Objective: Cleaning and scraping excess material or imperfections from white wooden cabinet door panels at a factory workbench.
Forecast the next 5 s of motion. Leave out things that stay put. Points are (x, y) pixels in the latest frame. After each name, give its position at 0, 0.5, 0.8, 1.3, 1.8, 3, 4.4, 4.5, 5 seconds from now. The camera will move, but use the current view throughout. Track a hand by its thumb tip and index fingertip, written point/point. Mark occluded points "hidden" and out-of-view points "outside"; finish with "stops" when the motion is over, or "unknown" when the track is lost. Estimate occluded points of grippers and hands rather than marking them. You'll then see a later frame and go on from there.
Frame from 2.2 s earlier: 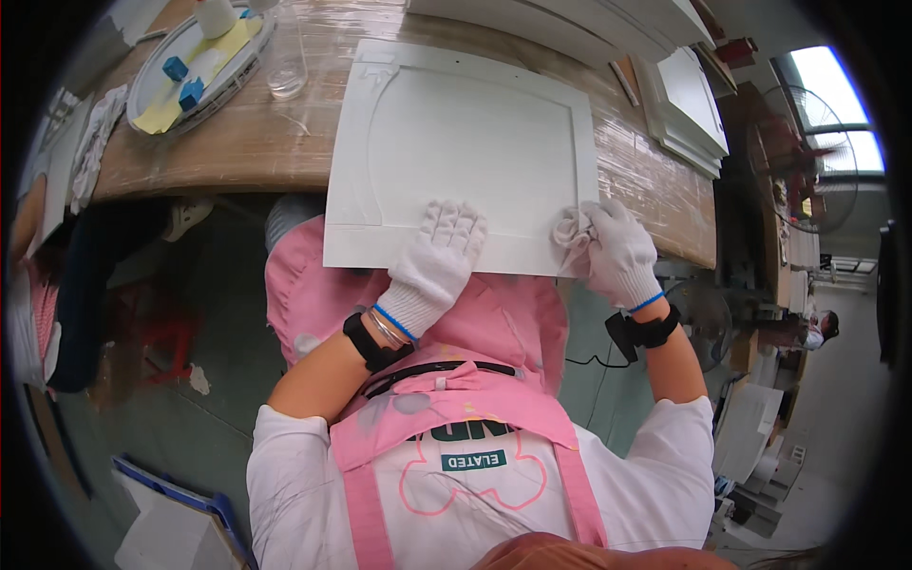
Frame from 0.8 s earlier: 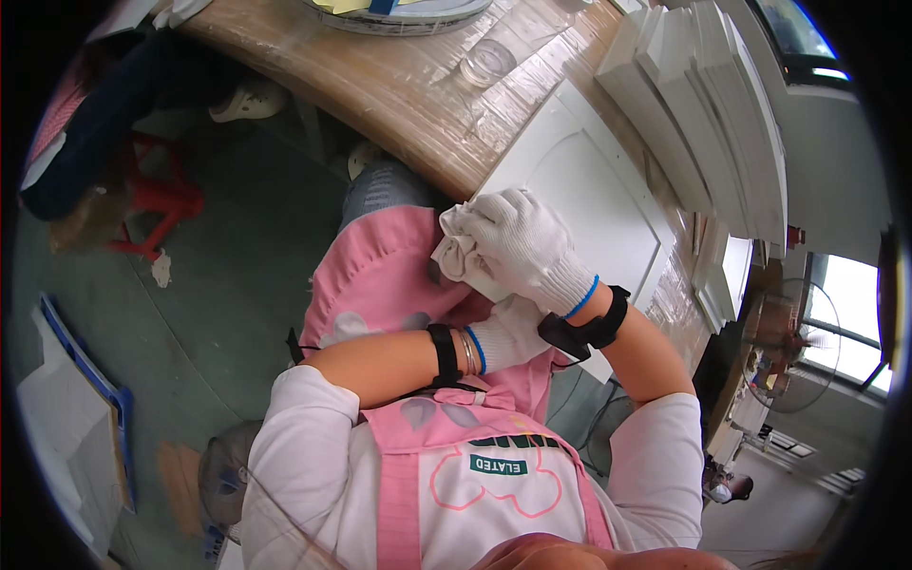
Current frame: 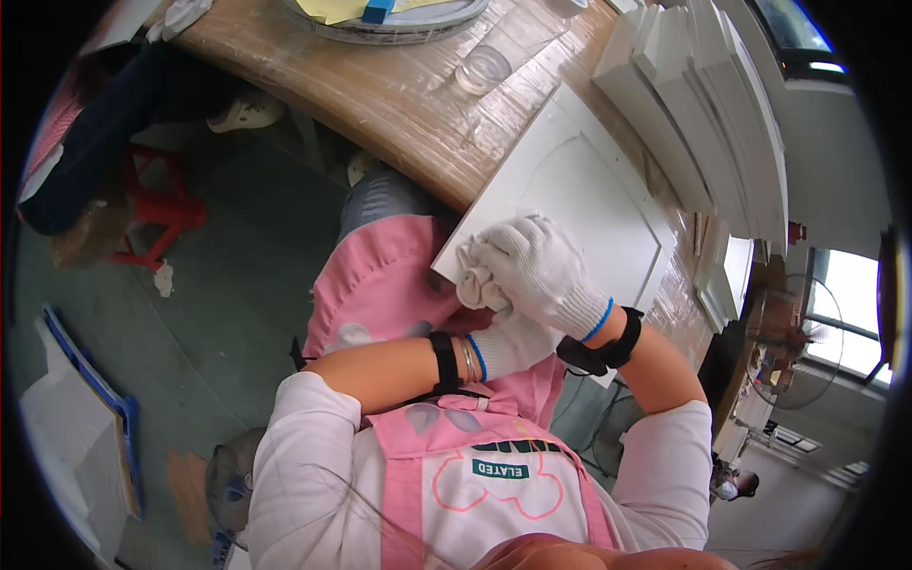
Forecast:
white cabinet door panel: (570, 221) (572, 225) (568, 224) (567, 227) (568, 226) (576, 249) (573, 254) (573, 263) (566, 262)
white wiping rag: (477, 278) (494, 289) (493, 299) (498, 225) (450, 293) (590, 198) (490, 168) (508, 127) (523, 126)
left hand: (559, 333)/(558, 320) (563, 336)/(569, 320) (567, 335)/(569, 322) (542, 312)/(551, 286) (542, 349)/(565, 328) (450, 265)/(446, 232) (487, 282)/(487, 257) (486, 288)/(484, 262) (480, 280)/(480, 257)
right hand: (488, 274)/(489, 259) (511, 276)/(502, 265) (524, 272)/(514, 258) (526, 224)/(513, 199) (469, 295)/(446, 276) (605, 202)/(619, 173) (514, 172)/(513, 150) (529, 139)/(529, 123) (550, 138)/(543, 115)

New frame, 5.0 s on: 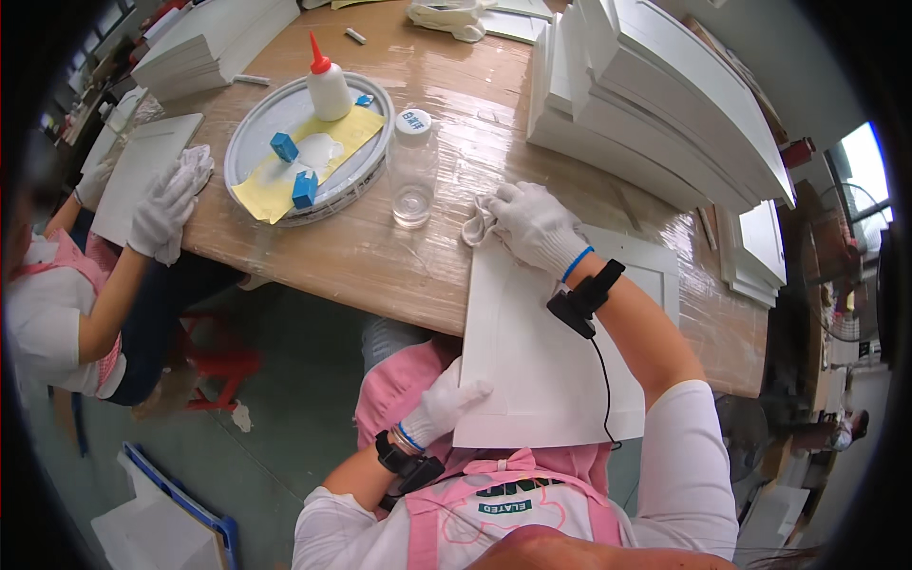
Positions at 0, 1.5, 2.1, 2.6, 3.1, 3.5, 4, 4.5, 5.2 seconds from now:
white cabinet door panel: (567, 336) (534, 365) (533, 370) (531, 376) (557, 372) (560, 376) (560, 375) (558, 375) (532, 386)
left hand: (487, 383)/(488, 358) (495, 377)/(502, 355) (491, 378)/(502, 358) (493, 378)/(504, 358) (495, 378)/(501, 352) (498, 372)/(501, 356) (495, 369)/(504, 351) (493, 371)/(499, 351) (458, 351)/(479, 350)
right hand: (510, 224)/(496, 204) (504, 208)/(496, 186) (500, 206)/(496, 184) (502, 206)/(497, 184) (500, 213)/(495, 192) (502, 212)/(497, 192) (498, 212)/(496, 193) (498, 214)/(494, 195) (505, 209)/(497, 188)

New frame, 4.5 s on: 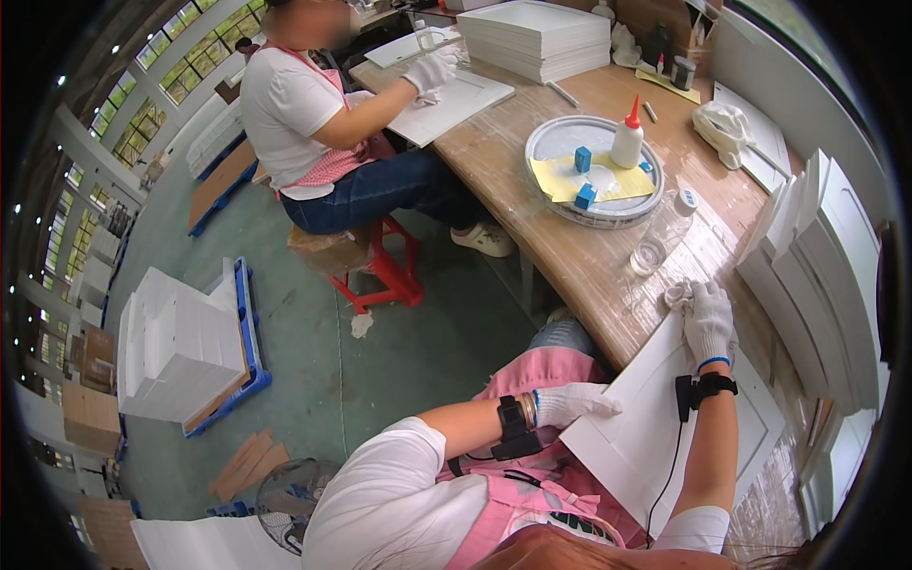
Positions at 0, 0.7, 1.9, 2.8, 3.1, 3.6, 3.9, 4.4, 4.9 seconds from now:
left hand: (617, 410)/(627, 404) (608, 376)/(619, 390) (537, 375)/(622, 358) (614, 424)/(626, 375) (610, 405)/(622, 359) (607, 412)/(622, 355) (606, 410)/(622, 354) (607, 406)/(623, 354) (558, 367)/(579, 380)

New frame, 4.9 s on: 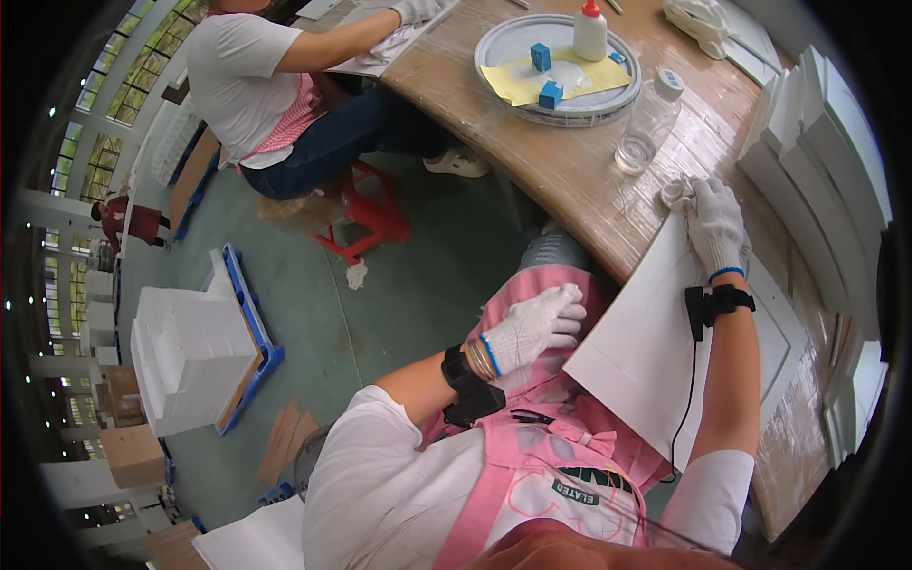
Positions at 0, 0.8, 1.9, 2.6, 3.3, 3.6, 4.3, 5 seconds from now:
white cabinet door panel: (687, 335) (689, 336) (690, 334) (709, 341) (709, 328) stops
white wiping rag: (677, 194) (677, 194) (679, 192) (669, 201) (653, 254) (663, 243) (678, 232) (682, 217)
left hand: (552, 288)/(579, 300) (600, 343)/(613, 349) (604, 339)/(617, 346) (600, 337)/(617, 328) (594, 348)/(614, 337) (598, 352)/(619, 340) stops
right hand: (691, 203)/(694, 180) (690, 202)/(693, 184) (692, 202)/(695, 188) (684, 210)/(689, 197) (671, 262)/(673, 248) (682, 252)/(681, 236) (691, 244)/(687, 225) (700, 231)/(695, 213)

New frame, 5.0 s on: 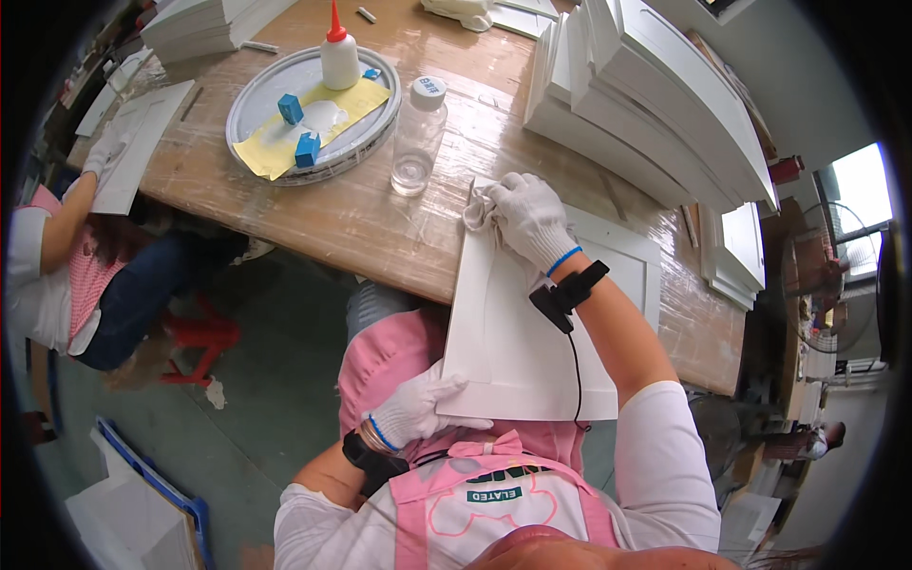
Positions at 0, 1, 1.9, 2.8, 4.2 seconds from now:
white cabinet door panel: (553, 296) (536, 322) (535, 316) (548, 309) (543, 315)
white wiping rag: (480, 208) (468, 206) (468, 201) (451, 224) (603, 258)
left hand: (463, 379)/(477, 353) (465, 373)/(478, 357) (466, 365)/(478, 353) (459, 368)/(470, 346) (439, 370)/(452, 359)
right hand: (504, 213)/(492, 198) (487, 205)/(471, 189) (485, 202)/(472, 183) (473, 224)/(467, 209) (613, 254)/(602, 242)

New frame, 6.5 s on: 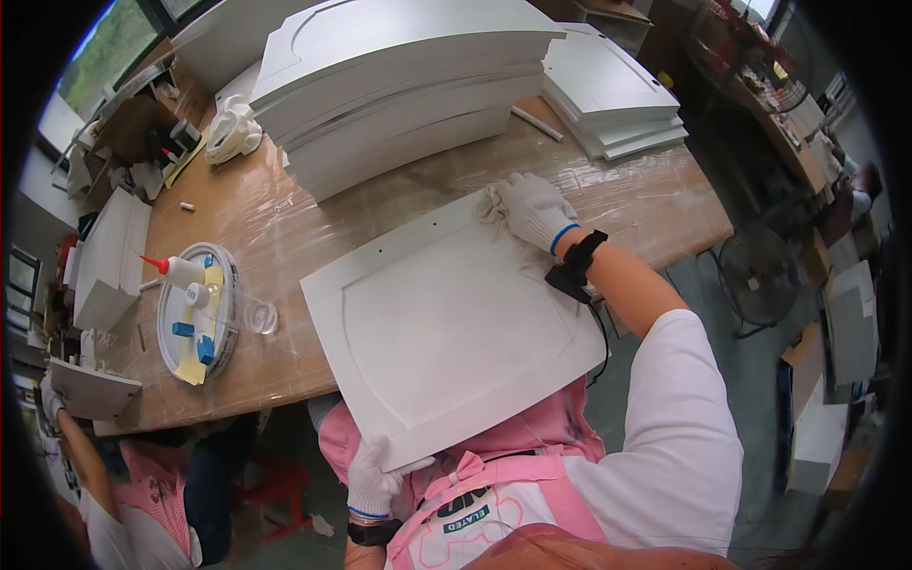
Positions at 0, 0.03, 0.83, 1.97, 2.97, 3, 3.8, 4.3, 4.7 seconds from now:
white cabinet door panel: (449, 325) (447, 324) (451, 329) (445, 310) (442, 309) stops
white wiping rag: (493, 208) (492, 216) (502, 204) (528, 302) (456, 401) (483, 388) (596, 314) (601, 291) (605, 290)
left hand: (375, 436)/(390, 421) (375, 437)/(389, 421) (378, 438)/(389, 418) (371, 402)/(393, 393) (352, 405)/(386, 393) (355, 405)/(389, 391) (351, 388)/(342, 369) (292, 384)/(312, 353) (293, 388)/(311, 358)
right hand: (507, 200)/(507, 190) (507, 205)/(507, 194) (517, 191)/(513, 181) (532, 315)/(542, 287) (477, 420)/(451, 406) (503, 406)/(481, 386) (608, 271)/(578, 258) (617, 275)/(594, 247) (615, 274)/(597, 248)

